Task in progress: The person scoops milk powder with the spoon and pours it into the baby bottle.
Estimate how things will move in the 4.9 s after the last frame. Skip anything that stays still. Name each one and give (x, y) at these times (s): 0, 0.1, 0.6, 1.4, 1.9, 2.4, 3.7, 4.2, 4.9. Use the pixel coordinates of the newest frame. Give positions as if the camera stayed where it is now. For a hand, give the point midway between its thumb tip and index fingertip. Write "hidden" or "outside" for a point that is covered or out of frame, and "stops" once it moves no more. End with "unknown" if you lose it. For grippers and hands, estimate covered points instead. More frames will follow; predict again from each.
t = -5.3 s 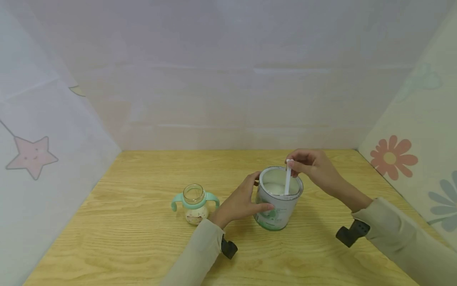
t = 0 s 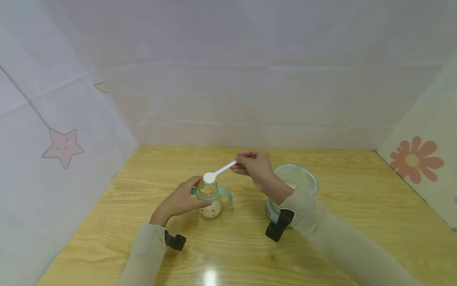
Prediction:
white plastic measuring spoon: (221, 171) (220, 171) (221, 173) (220, 176) (221, 178) (221, 181) (220, 183) (221, 183) (230, 177)
right hand: (241, 158) (241, 159) (241, 163) (240, 167) (242, 170) (241, 179) (241, 188) (242, 187) (254, 178)

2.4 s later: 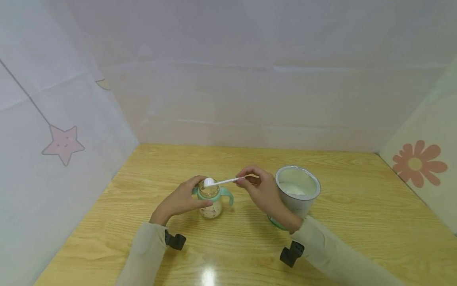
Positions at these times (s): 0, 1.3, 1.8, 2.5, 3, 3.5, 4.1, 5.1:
white plastic measuring spoon: (222, 182) (221, 183) (222, 183) (231, 178) (252, 170) (281, 167) (303, 172) (296, 182)
left hand: (216, 191) (216, 192) (216, 191) (219, 186) (224, 179) (244, 177) (266, 180) (286, 189)
right hand: (242, 180) (243, 189) (244, 188) (255, 179) (278, 170) (311, 165) (330, 165) (310, 177)

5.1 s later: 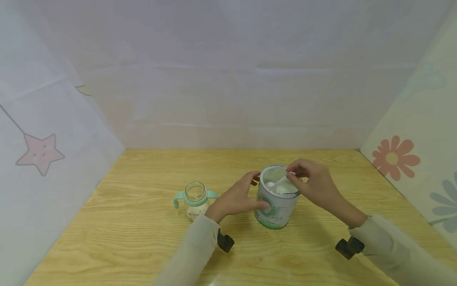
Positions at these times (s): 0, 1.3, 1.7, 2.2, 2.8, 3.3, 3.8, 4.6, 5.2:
white plastic measuring spoon: (280, 181) (286, 182) (286, 182) (286, 175) (278, 167) (270, 167) (253, 170) (224, 171) (213, 174)
left hand: (271, 188) (271, 189) (271, 188) (269, 188) (260, 182) (243, 175) (224, 175) (204, 184) (202, 190)
right hand: (293, 176) (296, 168) (296, 163) (299, 153) (301, 150) (293, 152) (272, 154) (247, 155) (235, 163)

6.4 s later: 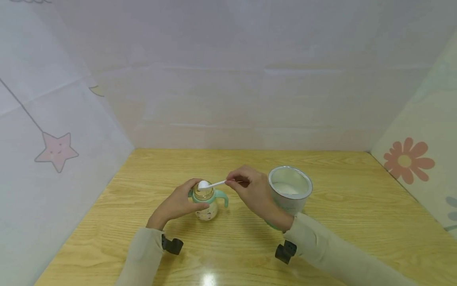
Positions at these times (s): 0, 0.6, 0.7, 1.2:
right hand: (230, 182) (231, 188) (231, 188) (241, 180)

